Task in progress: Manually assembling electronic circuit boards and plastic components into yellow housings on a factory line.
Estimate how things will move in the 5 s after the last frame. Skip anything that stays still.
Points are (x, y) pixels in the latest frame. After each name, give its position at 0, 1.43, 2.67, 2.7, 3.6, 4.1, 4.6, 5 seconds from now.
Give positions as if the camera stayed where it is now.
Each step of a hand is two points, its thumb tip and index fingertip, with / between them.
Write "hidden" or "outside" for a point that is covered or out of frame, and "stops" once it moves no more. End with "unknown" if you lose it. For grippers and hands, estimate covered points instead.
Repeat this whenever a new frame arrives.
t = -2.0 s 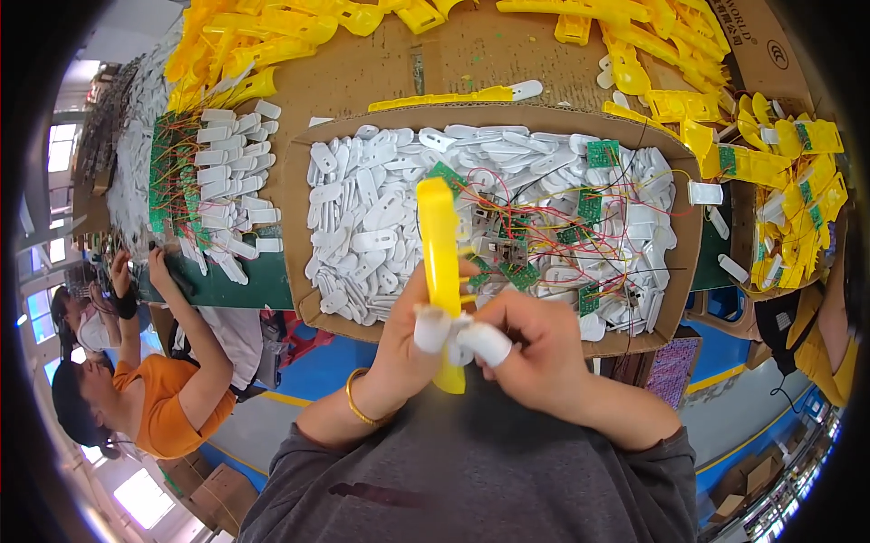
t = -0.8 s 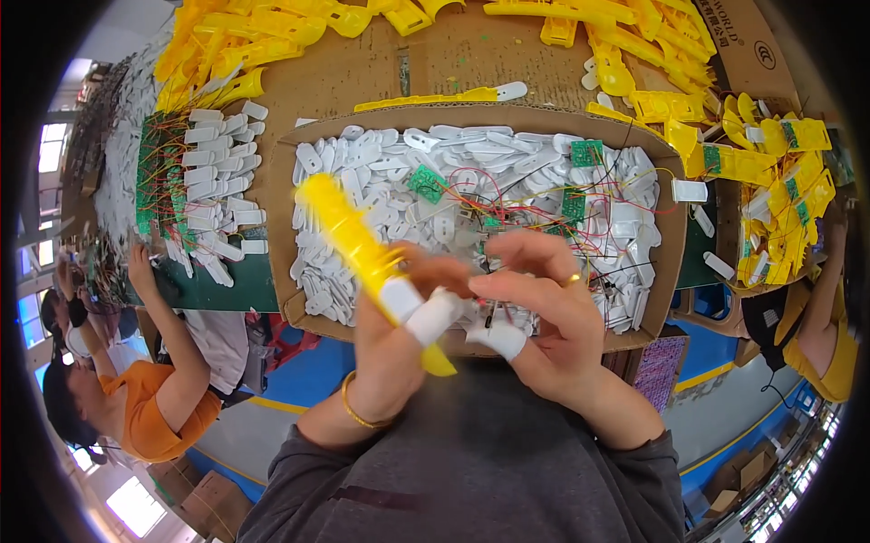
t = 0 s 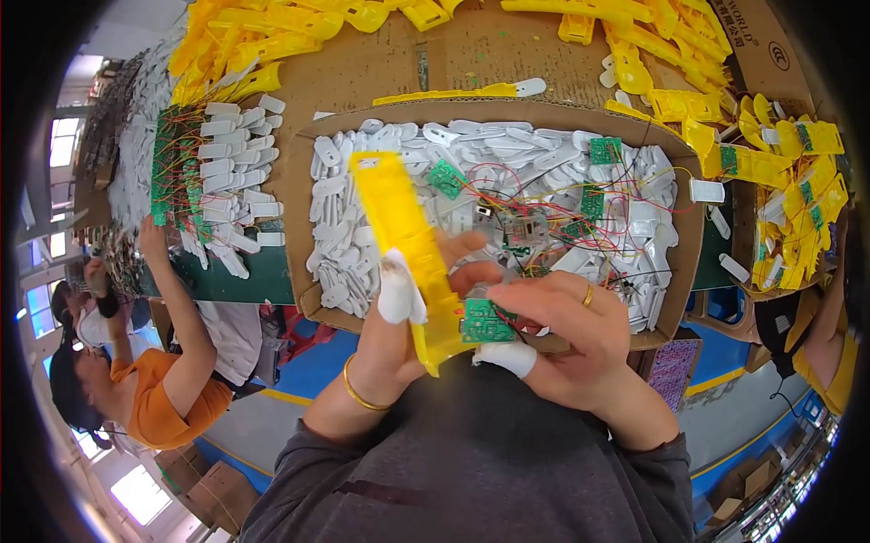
yellow plastic housing: (408, 258) (537, 248) (736, 154) (726, 157) (708, 232) (575, 411) hidden hidden
white plastic switch cover: (400, 276) (479, 311) (698, 134) (671, 144) (629, 243) (487, 404) hidden hidden
green circuit board with wires: (487, 320) hidden (687, 163) (664, 176) (639, 279) (804, 216) hidden hidden
yellow plastic housing: (701, 144) (701, 144) (701, 144) (701, 144) (701, 144) (701, 144) (701, 144) (714, 164)
left hand: (407, 250)/(456, 228) (489, 327)/(493, 256) (512, 297)/(545, 239) (514, 306)/(552, 251) (537, 287)/(525, 206) (476, 306)/(415, 201) (475, 329)/(510, 300) (487, 326)/(514, 310)
right hand: (488, 345)/(495, 293) (498, 325)/(496, 282) (693, 190)/(688, 142) (704, 183)/(693, 137) (690, 282)/(674, 205) (539, 376)/(544, 345) (837, 218)/(836, 211) (700, 216)/(701, 210)

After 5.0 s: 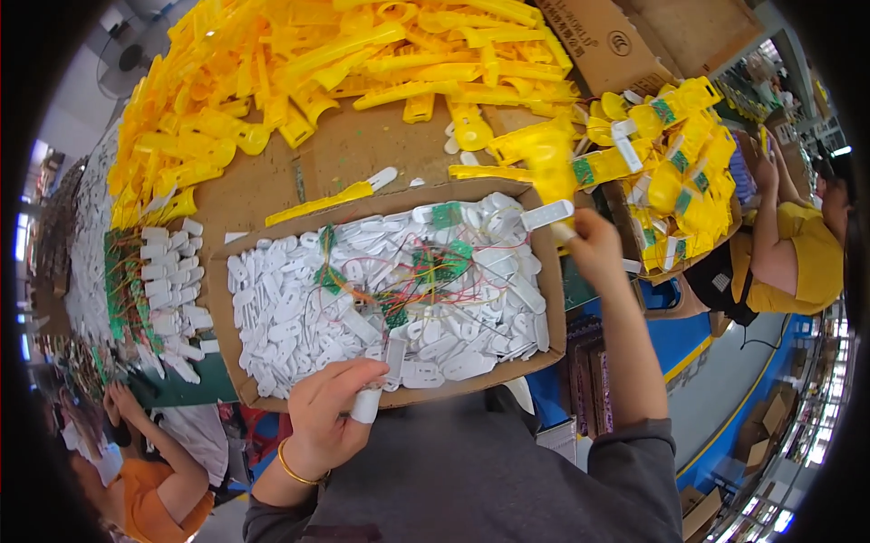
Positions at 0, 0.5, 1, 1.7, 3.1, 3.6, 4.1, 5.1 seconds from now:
yellow housing with circuit board: (602, 166) (602, 166) (667, 104) (713, 151) hidden hidden hidden hidden
yellow plastic housing: (553, 183) (415, 415) (267, 404) (252, 340) (308, 354) (237, 378) (227, 364) (223, 369)
white plastic switch cover: hidden hidden hidden hidden (351, 392) (297, 417) (279, 381) (281, 392)
green circuit board with wires: (326, 238) (326, 238) (326, 238) (326, 238) (326, 238) (326, 238) (325, 275) (326, 360)
left hand: (365, 385)/(377, 368) (384, 380)/(382, 362) (315, 383)/(294, 375) (294, 359)/(279, 346) (318, 367)/(349, 344) (335, 420)/(295, 379) (298, 383)/(280, 352) (310, 379)/(282, 360)
right hand: (563, 232)/(566, 226) (478, 414)/(444, 402) (668, 150)/(667, 121) (719, 165)/(726, 138) (359, 392)/(356, 391) (339, 295)/(323, 283) (347, 248)/(340, 241) (366, 361)/(308, 331)

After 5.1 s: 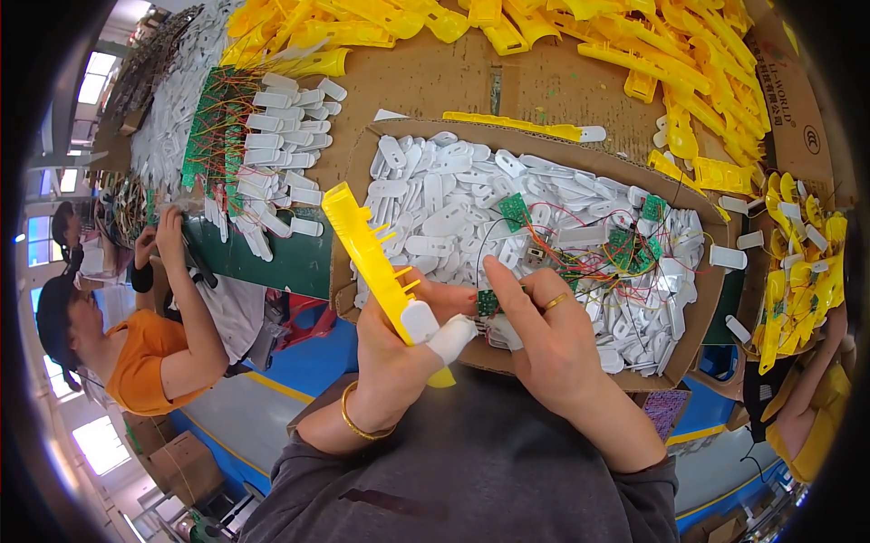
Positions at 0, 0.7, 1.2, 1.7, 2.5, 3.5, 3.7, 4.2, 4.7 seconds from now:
yellow plastic housing: (381, 278) (443, 248) (468, 247) (477, 257) (488, 237) (843, 267) hidden hidden hidden
white plastic switch cover: (420, 323) (432, 304) (439, 291) (427, 310) (447, 281) hidden hidden hidden hidden
green circuit board with wires: (488, 303) (452, 320) (463, 310) (448, 333) (464, 299) hidden hidden hidden hidden
left hand: (469, 321)/(439, 284) (394, 284)/(469, 267) (453, 303)/(465, 255) (442, 347)/(455, 257) (466, 305)/(467, 240) (567, 23)/(561, 16) outside (404, 197)/(453, 180) (414, 229)/(373, 165)
right hand: (528, 320)/(495, 265) (469, 334)/(470, 305) (486, 326)/(474, 298) (470, 347)/(456, 310) (476, 308)/(467, 281) unknown

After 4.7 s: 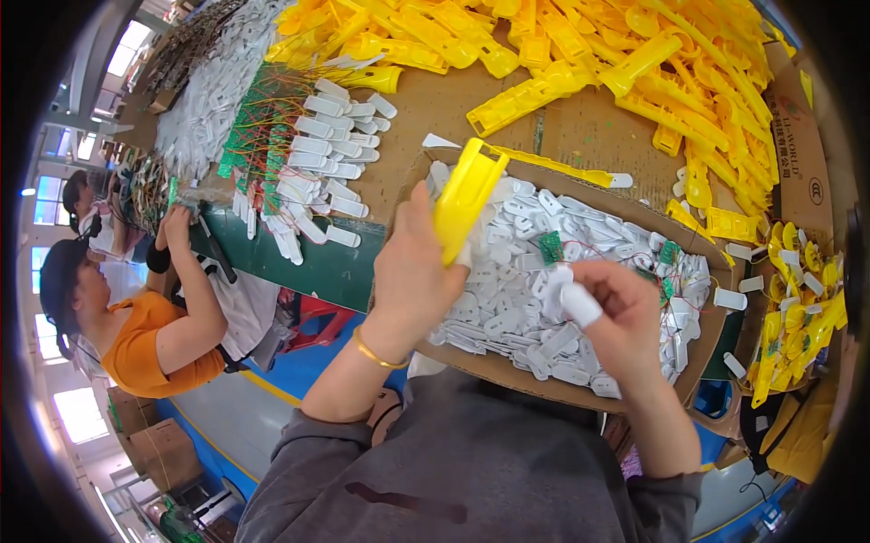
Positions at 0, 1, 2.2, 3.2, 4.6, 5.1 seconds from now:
yellow plastic housing: (466, 201) (411, 273) (520, 275) (587, 280) hidden hidden
white plastic switch cover: (555, 292) (436, 309) (489, 286) (542, 320) hidden hidden
green circuit board with wires: (551, 247) (539, 237) (560, 331) (554, 336) hidden hidden
yellow plastic housing: (530, 95) (530, 95) (530, 95) (530, 95) (362, 35) (536, 274)
white plastic switch cover: hidden hidden hidden hidden (550, 205) (532, 352)
left hand: (457, 252)/(428, 188) (471, 318)/(446, 269) (480, 271)/(540, 270) (548, 344)/(574, 284) (432, 58)/(420, 37) (525, 293)/(544, 273)
right hand: (557, 295)/(554, 287) (551, 261)/(554, 245) (548, 355)/(569, 316) (565, 344)/(559, 306) (566, 254)/(559, 240) (535, 366)/(538, 350)

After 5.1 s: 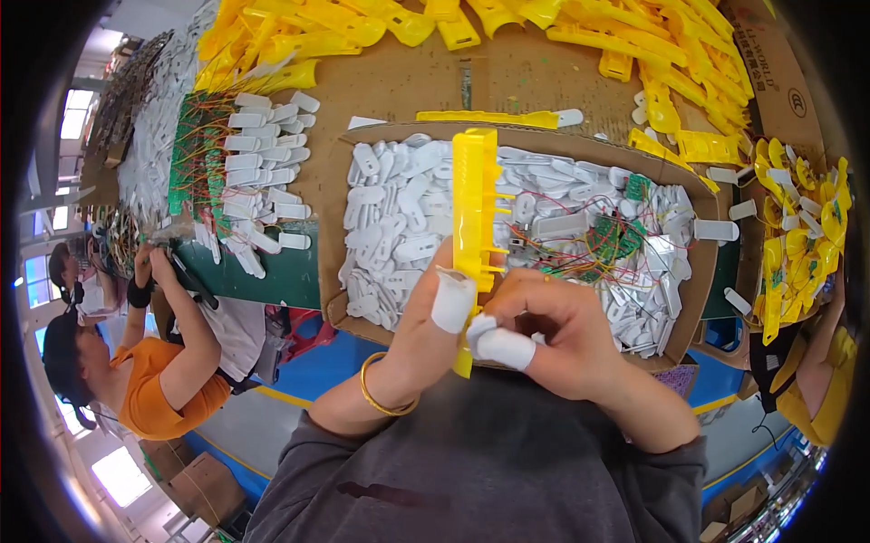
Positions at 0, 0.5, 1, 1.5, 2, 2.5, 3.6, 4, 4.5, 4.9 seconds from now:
yellow plastic housing: (473, 244) (493, 294) (417, 288) (427, 317) (408, 281) (489, 267) (502, 243) (545, 252) (645, 183) hidden
white plastic switch cover: (480, 333) (499, 345) (423, 330) (487, 381) (443, 316) hidden (467, 290) (497, 302) (567, 240) hidden
green circuit board with wires: (558, 291) (558, 291) (561, 280) (539, 332) (508, 309) (502, 333) (502, 313) (511, 318) (599, 264) hidden
left hand: (454, 272)/(482, 241) (523, 356)/(496, 274) (461, 353)/(448, 301) (522, 377)/(494, 304) (484, 321)/(449, 276) (446, 290)/(509, 278) (496, 324)/(503, 240) (505, 326)/(511, 250) (464, 223)/(523, 169) (530, 261)/(542, 229)
right hand: (486, 348)/(488, 329) (511, 338)/(509, 342) (575, 302)/(551, 286) (540, 340)/(540, 301) (531, 319)/(513, 285) (514, 342)/(515, 313) (552, 325)/(573, 275) (518, 319)/(511, 294) (595, 268)/(593, 199) unknown

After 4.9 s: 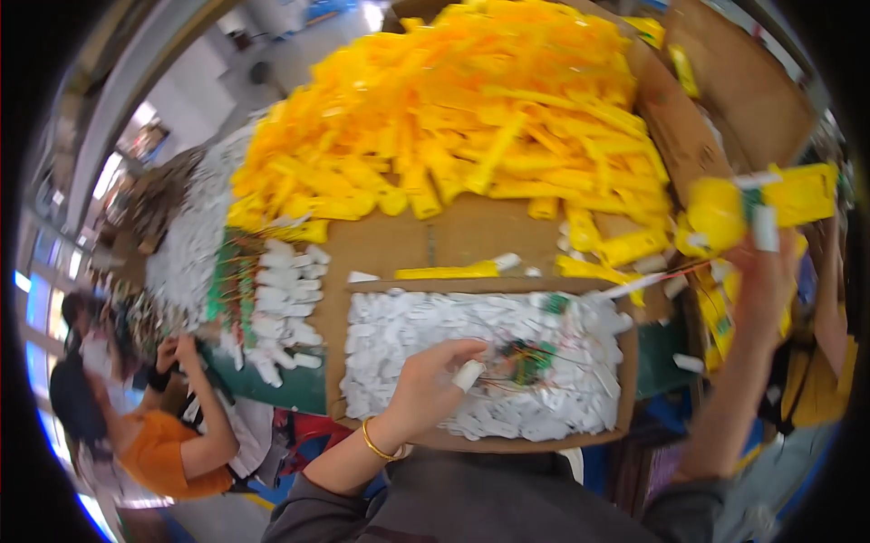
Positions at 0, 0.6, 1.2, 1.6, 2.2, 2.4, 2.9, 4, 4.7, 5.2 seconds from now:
yellow plastic housing: hidden (338, 179) (277, 355) (365, 357) (413, 378) (422, 382) (436, 379) (359, 392) (408, 374) (418, 375)
white plastic switch cover: hidden hidden hidden (434, 398) (460, 403) (440, 415) (447, 417) (423, 434) (433, 411) (412, 383)
green circuit board with wires: hidden hidden hidden hidden hidden hidden hidden (518, 393) (484, 390) (478, 421)
left hand: (474, 365)/(481, 343) (357, 179)/(339, 186) (275, 356)/(305, 290) (362, 372)/(382, 330) (411, 383)/(437, 369) (404, 375)/(441, 371) (437, 399)/(442, 378) (465, 432)/(419, 376) (469, 415)/(442, 369) (426, 382)/(444, 361)
right hand: (765, 225)/(764, 217) (692, 272)/(704, 228) (417, 344)/(405, 342) (454, 394)/(440, 381) (465, 408)/(452, 386) (444, 418)/(447, 382) (448, 417)/(454, 411) (545, 382)/(524, 366) (497, 404)/(486, 372) (485, 432)/(483, 399)

